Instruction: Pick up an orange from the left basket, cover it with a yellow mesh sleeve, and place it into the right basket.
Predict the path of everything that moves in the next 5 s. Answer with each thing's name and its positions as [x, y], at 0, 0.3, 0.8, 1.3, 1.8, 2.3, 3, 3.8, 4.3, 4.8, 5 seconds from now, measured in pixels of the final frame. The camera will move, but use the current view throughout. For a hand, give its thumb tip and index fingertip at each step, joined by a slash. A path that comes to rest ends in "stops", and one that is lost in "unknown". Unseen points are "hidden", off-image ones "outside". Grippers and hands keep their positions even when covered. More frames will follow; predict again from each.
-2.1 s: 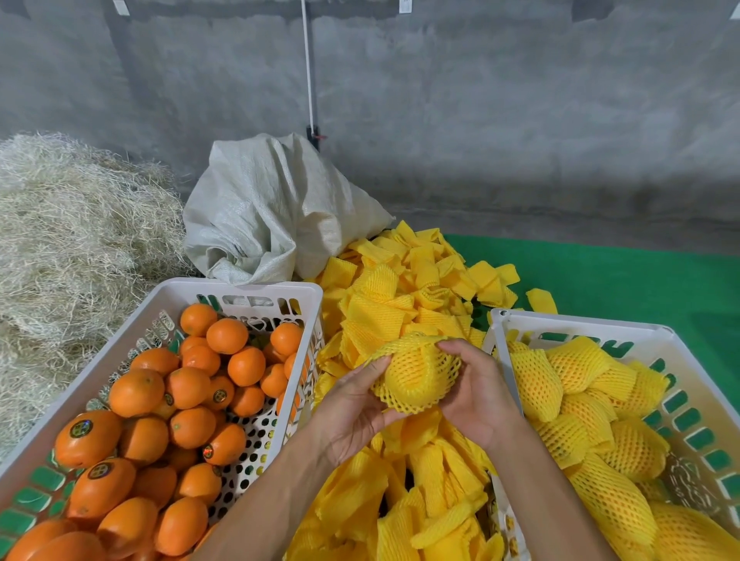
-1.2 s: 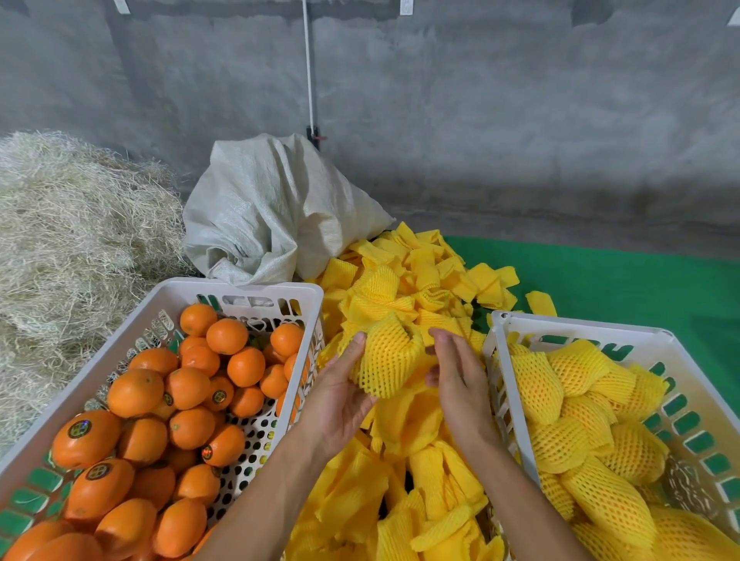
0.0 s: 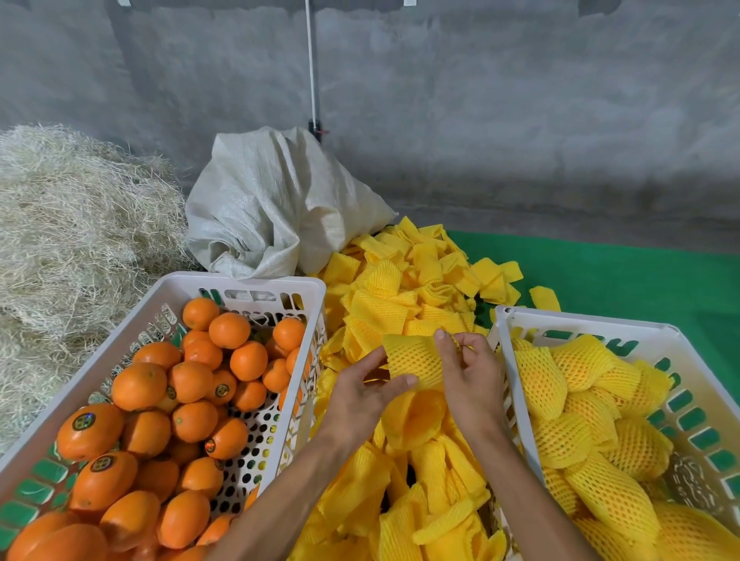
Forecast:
orange in yellow mesh sleeve: [416, 360] [398, 349] [399, 359] [394, 350] [383, 352] [397, 355] [475, 318] [681, 482] stops
orange: hidden hidden hidden hidden hidden hidden hidden hidden [252, 511] [247, 519] [265, 439]
yellow mesh sleeve: hidden hidden hidden hidden hidden hidden [401, 411] [401, 411] [384, 401] [374, 397] [366, 389]
left hand: [411, 377]/[406, 348] [376, 350]/[376, 334] [367, 338]/[367, 375] [371, 342]/[370, 342] [353, 334]/[353, 336] [385, 345]/[371, 329] [376, 344]/[379, 325] [345, 337]/[357, 330] [274, 362]/[284, 361] [267, 496]/[259, 488] [278, 421]/[267, 410]
right hand: [442, 334]/[449, 336] [417, 341]/[431, 329] [390, 370]/[407, 359] [407, 349]/[411, 368] [400, 355]/[422, 346] [414, 343]/[414, 343] [504, 319]/[471, 313] [402, 409]/[412, 379] [394, 400]/[401, 379] [376, 398]/[393, 369] [364, 399]/[379, 381]

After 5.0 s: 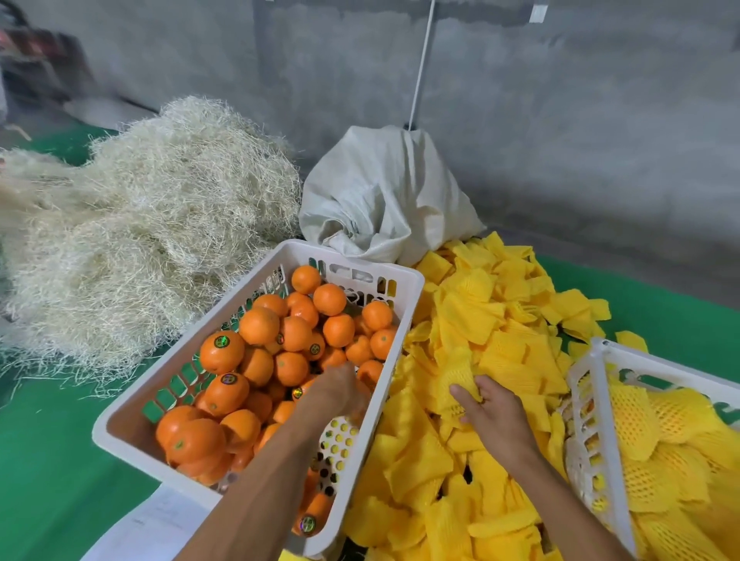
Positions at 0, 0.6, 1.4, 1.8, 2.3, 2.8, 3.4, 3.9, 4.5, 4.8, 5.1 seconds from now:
orange: [356, 399] [463, 347] [478, 368] [473, 363] [484, 366] [487, 365] [508, 351] [509, 365] [498, 370] [493, 371] [489, 373]
yellow mesh sleeve: [458, 379] [495, 373] [491, 369] [505, 373] [491, 367] [484, 365] [504, 352] [483, 379] [455, 351] [449, 344] [461, 348]
left hand: [363, 388]/[351, 377] [478, 348]/[482, 327] [477, 356]/[475, 343] [495, 384]/[457, 335] [487, 364]/[463, 334] [445, 357]/[468, 339] [483, 359]/[485, 353] [477, 335]/[475, 348] [470, 341]/[437, 364] [468, 338]/[425, 351] [458, 338]/[447, 374]
right hand: [452, 389]/[462, 378] [501, 358]/[516, 404] [487, 381]/[521, 398] [509, 369]/[510, 352] [492, 366]/[477, 356] [505, 361]/[493, 354] [531, 356]/[520, 350] [489, 381]/[486, 377] [514, 379]/[506, 368] [501, 361]/[498, 354] [480, 390]/[486, 362]

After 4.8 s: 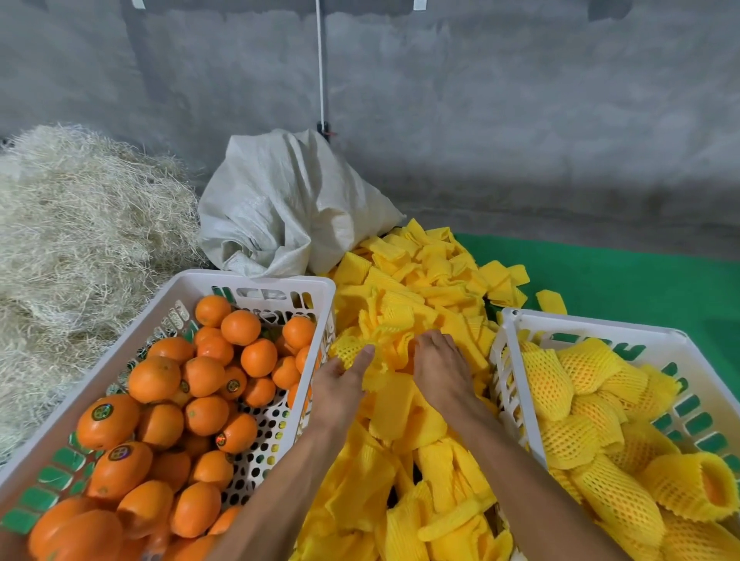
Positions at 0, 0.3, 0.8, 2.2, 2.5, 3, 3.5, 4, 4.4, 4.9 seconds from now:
orange: [415, 366] [414, 368] hidden [409, 352] [400, 345] [401, 349] [411, 345] [397, 355] [412, 360] [418, 352]
yellow mesh sleeve: [356, 353] [367, 355] [373, 352] [373, 348] [368, 344] [373, 345] [385, 349] [389, 355] [410, 360] [416, 359]
left hand: [375, 342]/[343, 362] [368, 343]/[365, 383] [364, 337]/[342, 338] [373, 359]/[367, 369] [374, 360]/[365, 368] [380, 360]/[376, 362] [392, 350]/[381, 344] [408, 364]/[388, 331] [417, 374]/[410, 330] [397, 352]/[397, 337]
right hand: [423, 352]/[421, 345] [412, 384]/[414, 354] [413, 397]/[408, 353] [397, 358]/[422, 320] [390, 361]/[412, 318] [390, 365]/[416, 326] [416, 347]/[420, 331] [425, 338]/[398, 346] [423, 341]/[410, 337] [437, 331]/[425, 321]

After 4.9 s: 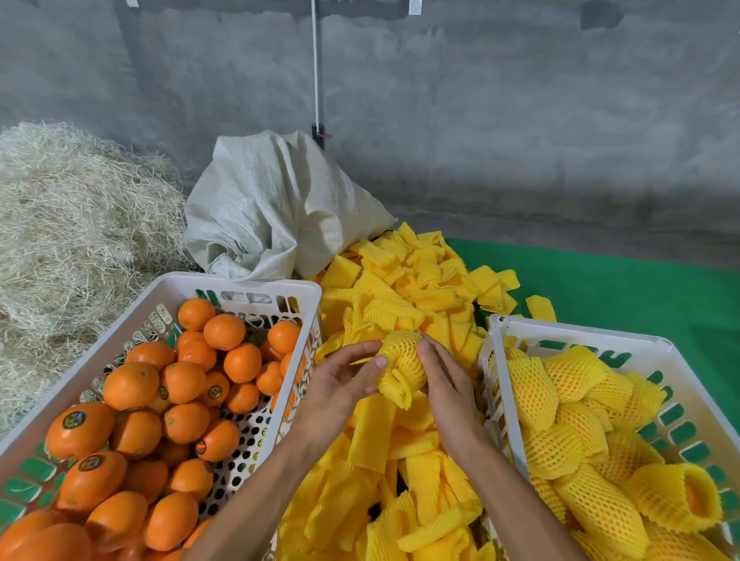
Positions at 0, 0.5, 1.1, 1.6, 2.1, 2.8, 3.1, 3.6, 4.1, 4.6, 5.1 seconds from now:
orange: [402, 360] [409, 366] [416, 362] [410, 358] [393, 369] [384, 371] [370, 366] [385, 364] [392, 369] [395, 356] [481, 331]
yellow mesh sleeve: [400, 367] [414, 371] [418, 362] [410, 358] [395, 369] [380, 370] [369, 365] [385, 363] [395, 369] [395, 356] [483, 330]
left hand: [380, 360]/[381, 344] [390, 367]/[385, 375] [375, 356]/[377, 358] [393, 378]/[379, 369] [366, 364]/[355, 372] [371, 350]/[377, 353] [366, 349]/[338, 343] [367, 348]/[370, 357] [384, 372]/[373, 380] [384, 364]/[373, 341] [497, 356]/[468, 303]
right hand: [421, 338]/[410, 327] [418, 362]/[432, 335] [433, 350]/[406, 344] [422, 359]/[401, 354] [423, 336]/[406, 336] [406, 352]/[394, 338] [405, 362]/[398, 342] [383, 373]/[405, 324] [399, 357]/[409, 347] [415, 347]/[405, 346] [501, 348]/[467, 339]

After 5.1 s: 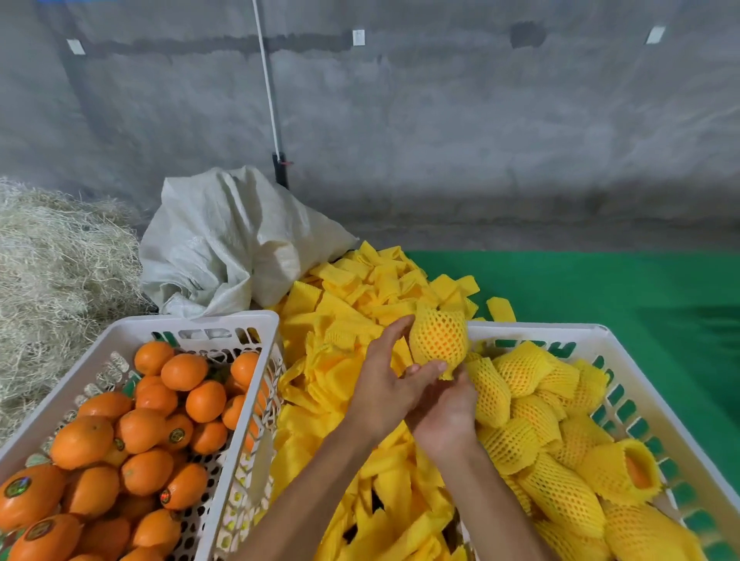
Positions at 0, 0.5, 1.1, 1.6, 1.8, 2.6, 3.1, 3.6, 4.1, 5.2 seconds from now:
orange: [438, 339] [594, 412] stops
yellow mesh sleeve: [438, 338] [586, 406] stops
orange with sticker: [140, 429] [140, 429] [140, 429] [140, 429] [135, 428] [206, 401] [312, 372] [321, 391] [322, 389] [360, 396]
yellow mesh sleeve: [339, 457] [339, 457] [339, 457] [291, 435] [288, 444] [301, 413] [343, 385] [362, 389] [385, 393] [387, 380]
left hand: [442, 362]/[413, 314] [432, 364]/[416, 323] [244, 399]/[251, 382] [201, 469]/[197, 430] [155, 436]/[142, 398] [222, 412]/[218, 386] [329, 378]/[332, 356] [338, 375]/[334, 370] [351, 390]/[325, 379] [356, 377]/[372, 387]
right hand: [452, 354]/[419, 349] [440, 347]/[402, 334] [336, 449]/[344, 409] [320, 405]/[325, 417] [315, 410]/[320, 422] [335, 394]/[339, 398] [372, 363]/[356, 360] [378, 393]/[362, 361] [383, 389]/[383, 376] [373, 392]/[372, 370]

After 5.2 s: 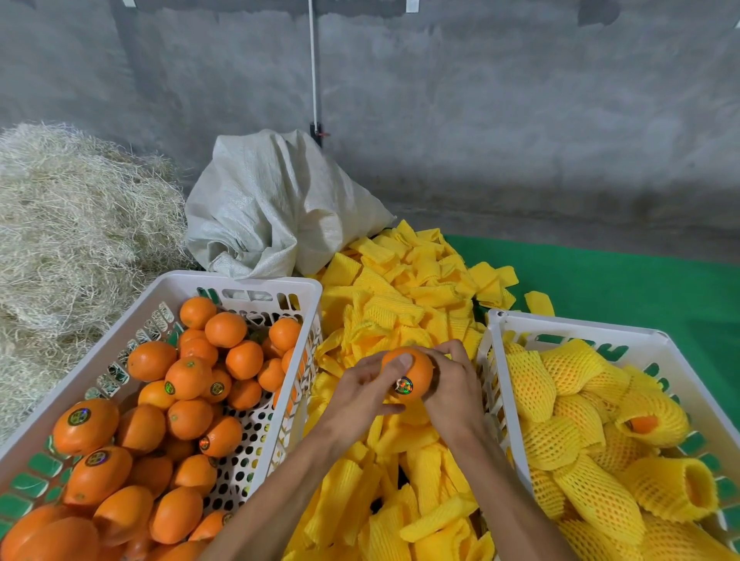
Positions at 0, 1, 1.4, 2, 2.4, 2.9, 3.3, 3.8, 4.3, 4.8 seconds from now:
orange with sticker: [406, 374] [387, 365] [397, 372] [383, 376] [380, 362] [359, 357] [371, 361] [380, 349] [381, 365] [389, 355]
yellow mesh sleeve: [430, 361] [414, 372] [414, 355] [395, 367] [385, 349] [366, 344] [376, 343] [393, 360] [377, 352] [393, 363]
left hand: [407, 353]/[418, 366] [403, 361]/[386, 373] [422, 380]/[402, 370] [397, 355]/[369, 349] [407, 372]/[379, 344] [382, 359]/[342, 343] [390, 373]/[356, 333] [394, 351]/[377, 334] [399, 376]/[383, 340] [403, 365]/[384, 338]
right hand: [413, 372]/[414, 350] [421, 359]/[418, 378] [418, 351]/[417, 354] [405, 358]/[403, 348] [408, 360]/[404, 349] [389, 370]/[392, 365] [389, 362]/[393, 340] [414, 350]/[408, 346] [398, 357]/[405, 332] [421, 350]/[416, 341]

